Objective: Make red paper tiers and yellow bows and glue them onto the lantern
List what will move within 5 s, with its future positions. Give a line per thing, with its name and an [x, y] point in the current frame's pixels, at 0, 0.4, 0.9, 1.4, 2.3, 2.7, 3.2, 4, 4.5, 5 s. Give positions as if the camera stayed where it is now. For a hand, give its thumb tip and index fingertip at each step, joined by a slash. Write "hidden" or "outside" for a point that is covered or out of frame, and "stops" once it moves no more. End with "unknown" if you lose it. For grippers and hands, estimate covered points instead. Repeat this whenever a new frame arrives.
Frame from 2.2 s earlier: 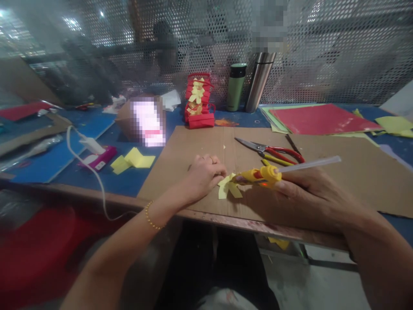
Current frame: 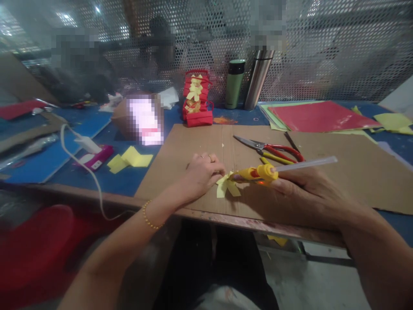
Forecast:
left hand: [221, 174]/[221, 180] [222, 174]/[222, 180] [221, 175]/[222, 180] [222, 174]/[222, 180] [222, 174]/[222, 181] [222, 174]/[222, 180] [222, 174]/[222, 181] [220, 173]/[222, 179] [230, 187]/[227, 178] [225, 183]/[223, 179]
right hand: [264, 180]/[277, 199] [268, 177]/[288, 196] [264, 180]/[277, 197] [264, 181]/[279, 197] [269, 178]/[290, 197] [266, 180]/[285, 199] [266, 181]/[281, 198] [266, 182]/[272, 197] [268, 181]/[285, 197] [274, 180]/[281, 192]

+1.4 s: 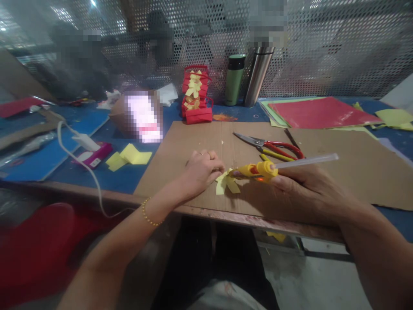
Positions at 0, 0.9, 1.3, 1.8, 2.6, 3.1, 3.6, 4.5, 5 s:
left hand: [221, 171]/[222, 177] [222, 171]/[221, 178] [221, 171]/[221, 177] [221, 171]/[221, 178] [220, 170]/[221, 176] [230, 184]/[227, 175] [224, 180]/[222, 176] stops
right hand: [263, 177]/[278, 193] [268, 174]/[289, 193] [265, 177]/[284, 195] [265, 177]/[280, 194] [265, 178]/[271, 193] [267, 177]/[284, 193] [274, 176]/[280, 188] [268, 177]/[292, 193] [266, 178]/[269, 189]

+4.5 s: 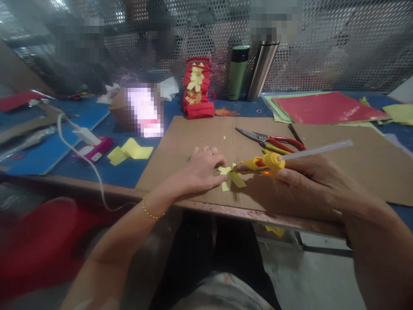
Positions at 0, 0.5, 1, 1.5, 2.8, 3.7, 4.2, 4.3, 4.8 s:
yellow hot glue gun: [265, 163] [263, 164] [279, 148] [268, 115] [271, 130] [273, 131] [288, 119] stops
yellow paper bow: [231, 176] [231, 176] [228, 172] [223, 166] [224, 166] [223, 166] [223, 163] [223, 163] [220, 140]
left hand: [226, 176]/[224, 172] [225, 175]/[223, 171] [223, 173]/[222, 168] [217, 169]/[217, 162] [219, 169]/[224, 158] [214, 160]/[221, 155] [218, 157]/[223, 155] [218, 157]/[224, 157] [212, 136]/[216, 133]
right hand: [272, 171]/[295, 188] [269, 172]/[271, 184] [297, 159]/[286, 178] [280, 121]/[268, 145] [284, 129]/[268, 152] [284, 133]/[271, 155] [302, 117]/[277, 145] [303, 115]/[278, 145] [295, 118]/[277, 144]

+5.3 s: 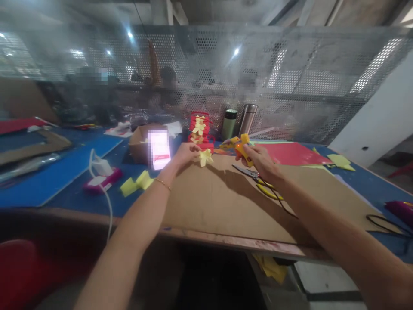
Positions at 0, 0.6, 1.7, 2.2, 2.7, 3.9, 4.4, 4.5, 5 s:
yellow hot glue gun: [239, 145] [224, 145] [216, 145] stops
right hand: [242, 144]/[238, 161] [225, 144]/[225, 157] [217, 145]/[219, 158] stops

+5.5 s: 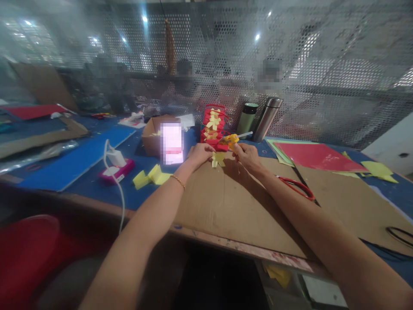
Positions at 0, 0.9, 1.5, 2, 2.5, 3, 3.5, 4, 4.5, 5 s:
yellow hot glue gun: [230, 140] [231, 141] [234, 139] [235, 139] [241, 134] [242, 135] [238, 139] [235, 139] stops
yellow paper bow: [217, 158] [217, 158] [217, 157] [220, 148] stops
left hand: [213, 156]/[213, 153] [213, 155]/[213, 153] [211, 154]/[213, 151] [213, 146]/[216, 143] [214, 145]/[216, 142] [211, 143]/[215, 140] [211, 141]/[214, 140] [211, 142]/[215, 139] [211, 142]/[216, 141] [205, 140]/[206, 137]
right hand: [231, 141]/[233, 156] [232, 140]/[234, 155] [235, 139]/[236, 154] [235, 138]/[236, 154] [241, 134]/[238, 152] [242, 135]/[239, 151] [237, 137]/[235, 154] [235, 138]/[233, 153] stops

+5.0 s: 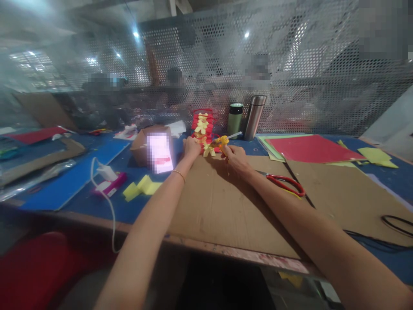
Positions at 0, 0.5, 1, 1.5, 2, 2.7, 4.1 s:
left hand: [196, 145]/[197, 143] [202, 150]/[200, 145] [201, 150]/[198, 143] stops

